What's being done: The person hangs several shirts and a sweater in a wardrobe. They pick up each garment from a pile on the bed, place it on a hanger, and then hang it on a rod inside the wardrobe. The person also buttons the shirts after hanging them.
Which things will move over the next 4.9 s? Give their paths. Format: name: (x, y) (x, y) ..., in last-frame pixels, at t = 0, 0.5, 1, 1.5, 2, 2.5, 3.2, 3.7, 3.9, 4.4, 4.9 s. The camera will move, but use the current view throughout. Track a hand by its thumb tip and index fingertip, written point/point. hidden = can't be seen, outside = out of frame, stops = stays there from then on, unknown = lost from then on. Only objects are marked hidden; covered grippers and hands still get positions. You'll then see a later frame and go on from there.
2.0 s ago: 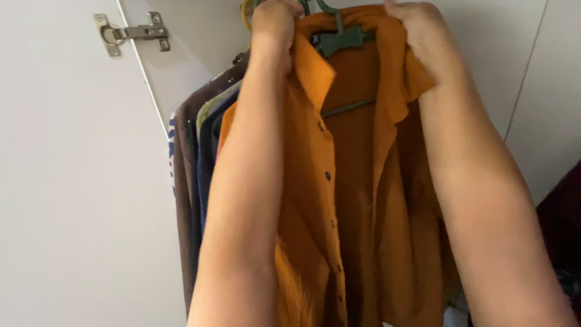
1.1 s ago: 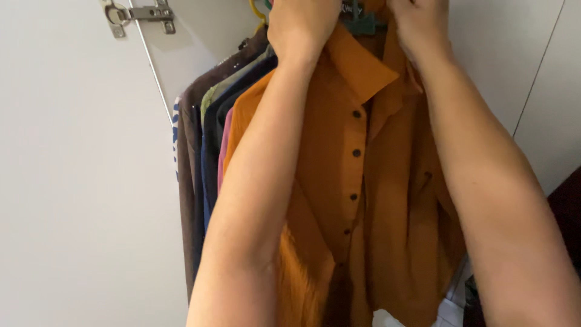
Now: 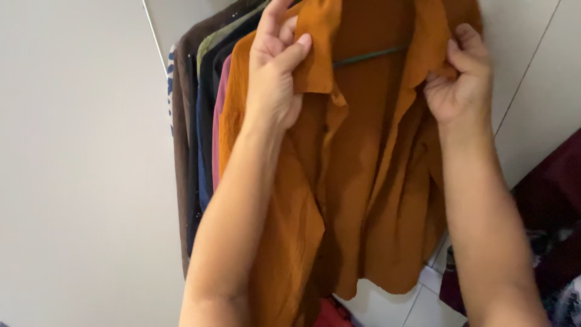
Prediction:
orange button-up shirt: (340, 150) (341, 133) (346, 143) (344, 135) (340, 144) (337, 141) (336, 145) (338, 145) (340, 143) (337, 150) (340, 163)
left hand: (308, 39)/outside (323, 99)/(317, 69) (314, 129)/(294, 105) (356, 119)/(340, 112) (365, 107)/(360, 101) (364, 96)/(361, 95) (362, 90)/(355, 86) (356, 89)/(351, 100) (356, 89)/(355, 99) (367, 101)/(360, 90) (251, 117)/(245, 118)
right hand: (453, 41)/(457, 25) (368, 112)/(390, 93) (372, 104)/(376, 104) (381, 104)/(381, 104) (377, 107)/(377, 101) (379, 101)/(376, 93) (365, 91)/(367, 95) (362, 95)/(365, 96) (368, 94)/(373, 95) (380, 94)/(379, 90) (437, 108)/(442, 110)

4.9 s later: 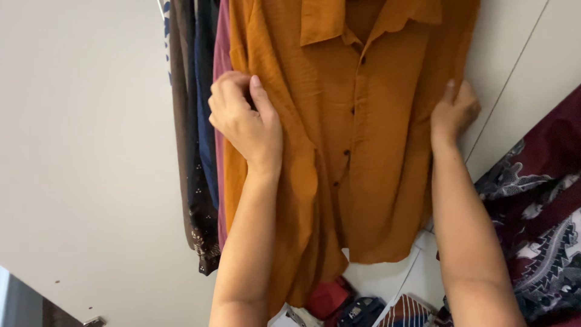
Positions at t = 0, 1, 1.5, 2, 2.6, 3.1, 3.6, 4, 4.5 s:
orange button-up shirt: (345, 132) (330, 159) (294, 195) outside hidden hidden hidden hidden hidden
left hand: (255, 76)/(249, 77) (244, 200)/(229, 180) (211, 271)/(204, 254) outside outside outside outside outside outside
right hand: (451, 81)/(456, 83) (369, 163)/(396, 155) (307, 234)/(314, 221) outside outside outside outside outside outside

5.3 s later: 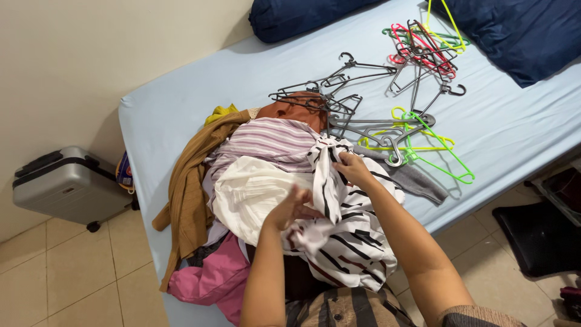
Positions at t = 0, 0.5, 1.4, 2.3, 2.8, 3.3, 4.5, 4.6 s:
white shirt with black and maroon stripes: (350, 218) (342, 208) (339, 213) (343, 224) (352, 227) (366, 206) (362, 189) (360, 192)
bright green plastic hanger: (438, 148) (438, 148) (438, 148) (438, 148) (438, 148) (438, 148) (452, 99) (438, 96)
left hand: (293, 185)/(318, 196) (304, 186)/(304, 184) (288, 155)/(293, 155) (310, 183)/(297, 175) (330, 185)/(331, 178) (353, 151)/(356, 148) (342, 132)/(341, 134) (339, 132)/(337, 134)
right hand: (334, 165)/(338, 166) (374, 140)/(369, 145) (391, 139)/(386, 132) (386, 173)/(387, 180) (409, 169)/(402, 174) (424, 159)/(416, 163) (445, 104)/(444, 107) (443, 100)/(440, 104)

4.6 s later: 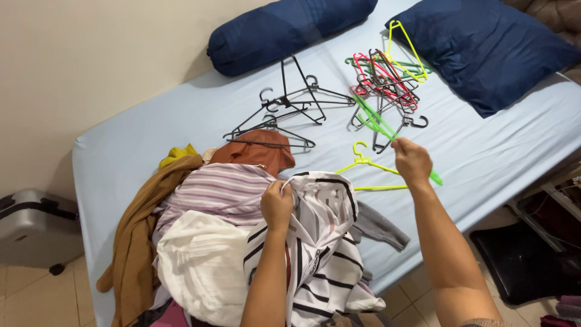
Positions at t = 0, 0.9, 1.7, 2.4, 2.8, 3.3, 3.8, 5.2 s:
white shirt with black and maroon stripes: (313, 250) (313, 267) (311, 281) (310, 271) (305, 265) (304, 266) (292, 262) outside
bright green plastic hanger: (390, 136) (373, 174) (343, 186) (314, 196) (313, 201) (312, 209) (286, 201) outside
left hand: (288, 183)/(287, 184) (288, 197)/(288, 194) (320, 193)/(322, 183) (282, 181)/(284, 189) (276, 186)/(277, 192) (271, 191)/(273, 198) (261, 190)/(258, 192) outside
right hand: (395, 142)/(394, 144) (372, 174)/(371, 173) (314, 206)/(310, 205) (383, 180)/(385, 179) (343, 194)/(345, 192) (337, 197)/(341, 198) (352, 181)/(353, 188) outside

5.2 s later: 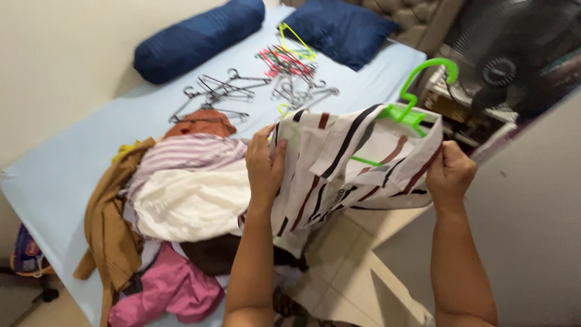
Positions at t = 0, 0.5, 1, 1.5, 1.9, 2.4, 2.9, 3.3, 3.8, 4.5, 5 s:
white shirt with black and maroon stripes: (340, 177) (411, 237) (425, 252) (415, 254) (395, 237) (383, 233) (390, 237) (402, 239) (433, 252) (420, 244) (420, 241)
bright green plastic hanger: (399, 120) (490, 168) (474, 191) (471, 200) (443, 168) (423, 157) (423, 170) (455, 185) (494, 208) (510, 215) (499, 203)
left hand: (283, 139)/(271, 126) (333, 152)/(333, 134) (413, 176)/(417, 172) (415, 180)/(426, 169) (391, 154)/(392, 149) (371, 148)/(373, 144) (373, 157)/(375, 153) (402, 170)/(404, 165) (396, 156)/(401, 152) (373, 153)/(360, 162) (374, 162)/(373, 163)
right hand: (435, 143)/(434, 149) (544, 203)/(543, 212) (529, 230)/(535, 233) (521, 240)/(524, 249) (514, 251)/(515, 245) (492, 252)/(501, 252) (522, 245)/(523, 239) (501, 233)/(505, 238) (557, 257)/(556, 261) (576, 272)/(575, 272) (550, 252)/(550, 249)

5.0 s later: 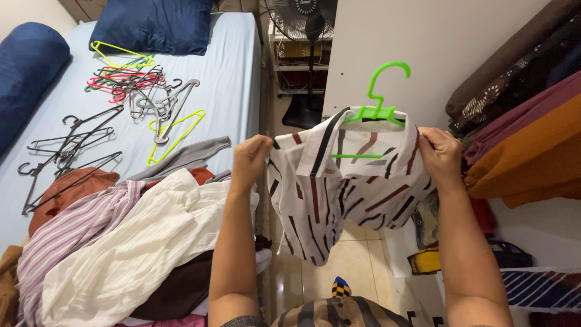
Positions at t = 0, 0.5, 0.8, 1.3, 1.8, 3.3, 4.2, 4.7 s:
white shirt with black and maroon stripes: (340, 182) (345, 186) (337, 190) (337, 190) (347, 191) (419, 177) (427, 195) (506, 163)
bright green plastic hanger: (372, 118) (355, 130) (354, 131) (349, 132) (362, 132) (417, 127) (447, 126) outside
left hand: (270, 141)/(270, 143) (295, 155)/(298, 148) (290, 146)/(292, 150) (299, 146)/(296, 146) (313, 139)/(313, 140) (402, 105)/(406, 105) (429, 126)/(426, 117) (441, 123)/(425, 99)
right hand: (418, 133)/(417, 131) (403, 139)/(403, 135) (400, 144)/(398, 139) (404, 137)/(401, 138) (420, 153)/(423, 151) (491, 151)/(493, 146) (509, 153)/(511, 155) outside

